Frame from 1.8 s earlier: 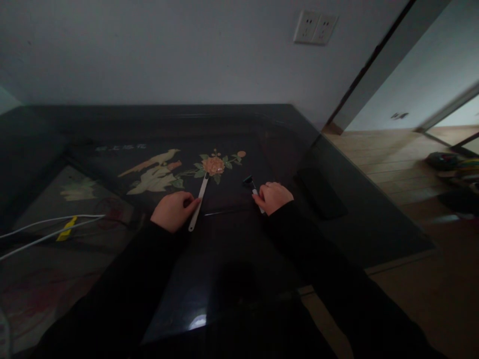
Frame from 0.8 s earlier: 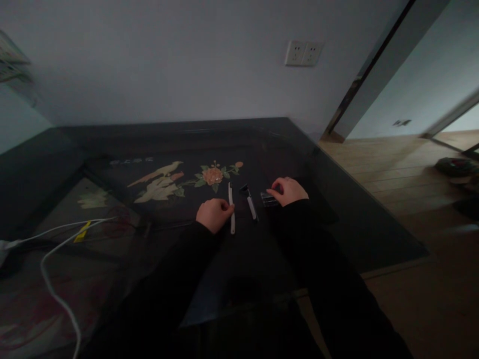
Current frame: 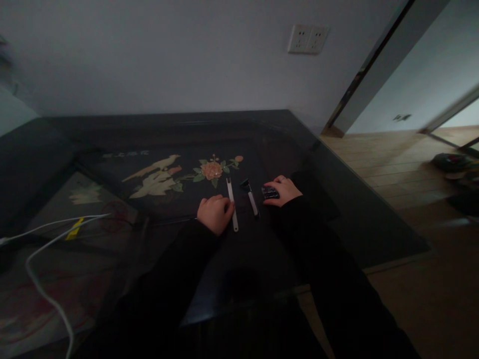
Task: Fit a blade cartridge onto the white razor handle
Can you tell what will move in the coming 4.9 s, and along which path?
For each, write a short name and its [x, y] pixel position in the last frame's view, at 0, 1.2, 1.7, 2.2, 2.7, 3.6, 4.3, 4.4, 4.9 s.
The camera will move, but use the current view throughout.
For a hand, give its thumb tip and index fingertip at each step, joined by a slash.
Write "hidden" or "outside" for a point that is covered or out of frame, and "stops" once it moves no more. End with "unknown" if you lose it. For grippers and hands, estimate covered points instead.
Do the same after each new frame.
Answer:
left hand: [233, 202]/[228, 213] [235, 206]/[236, 206] [235, 204]/[235, 204] [236, 201]/[235, 201] [235, 203]/[235, 202] [228, 214]/[225, 220] [212, 254]/[197, 264] [213, 248]/[197, 259] [213, 260]/[204, 267]
right hand: [263, 203]/[263, 187] [263, 203]/[262, 187] [263, 203]/[262, 187] [263, 203]/[263, 187] [263, 202]/[263, 187] [261, 182]/[272, 185] [223, 258]/[233, 256] [223, 256]/[234, 254] [225, 253]/[235, 253]

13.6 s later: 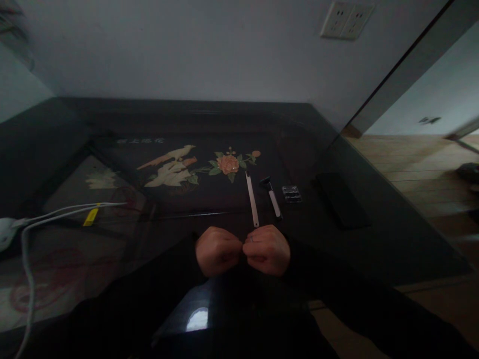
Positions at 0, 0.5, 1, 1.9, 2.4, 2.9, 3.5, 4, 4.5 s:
long flat white handle: [252, 199] [252, 199] [252, 199] [252, 199] [252, 199] [252, 199] [252, 199] [250, 199] [244, 193]
left hand: [234, 252]/[226, 263] [233, 253]/[225, 262] [235, 251]/[225, 262] [234, 251]/[225, 261] [234, 249]/[224, 259] [230, 240]/[220, 246] [232, 220]/[218, 230] [234, 207]/[233, 211] [233, 206]/[241, 200]
right hand: [247, 254]/[256, 261] [249, 253]/[258, 261] [248, 254]/[256, 260] [250, 251]/[258, 260] [248, 252]/[257, 260] [247, 242]/[253, 250] [249, 203]/[253, 202] [249, 203]/[251, 197] [248, 205]/[247, 203]

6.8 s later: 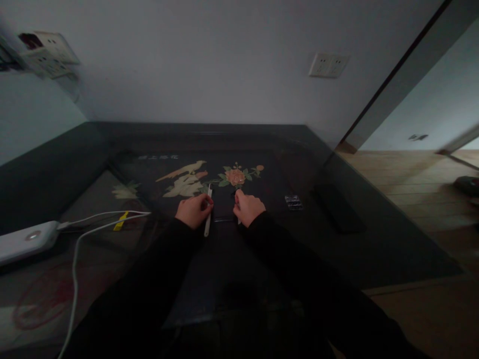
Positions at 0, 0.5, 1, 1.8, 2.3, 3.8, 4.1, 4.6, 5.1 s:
clear pack of blade cartridges: [293, 202] [293, 202] [294, 201] [264, 204] stops
left hand: [211, 206]/[211, 205] [210, 208]/[210, 205] [211, 210]/[211, 207] [211, 208]/[210, 204] [211, 206]/[211, 204] [255, 255]/[250, 260] stops
right hand: [238, 206]/[236, 201] [245, 198]/[250, 196] [295, 209]/[291, 193] [262, 213]/[260, 199] [264, 214]/[261, 200] [253, 253]/[255, 255] stops

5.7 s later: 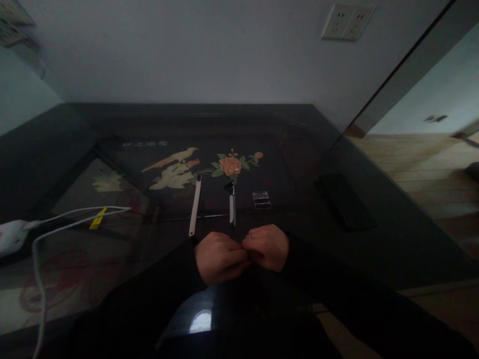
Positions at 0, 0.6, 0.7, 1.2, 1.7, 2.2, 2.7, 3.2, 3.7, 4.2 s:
left hand: [250, 261]/[242, 264] [250, 260]/[241, 265] [250, 260]/[241, 264] [250, 259]/[240, 264] [250, 258]/[240, 263] [250, 257]/[240, 262] [249, 258]/[240, 261] [249, 256]/[238, 261] [248, 254]/[237, 259] [231, 210]/[226, 219]
right hand: [247, 253]/[248, 255] [246, 252]/[248, 255] [246, 252]/[248, 254] [246, 251]/[248, 254] [247, 251]/[249, 253] [247, 251]/[249, 253] [247, 251]/[249, 253] [248, 249]/[251, 252] [252, 241]/[255, 246] [258, 235]/[259, 240]

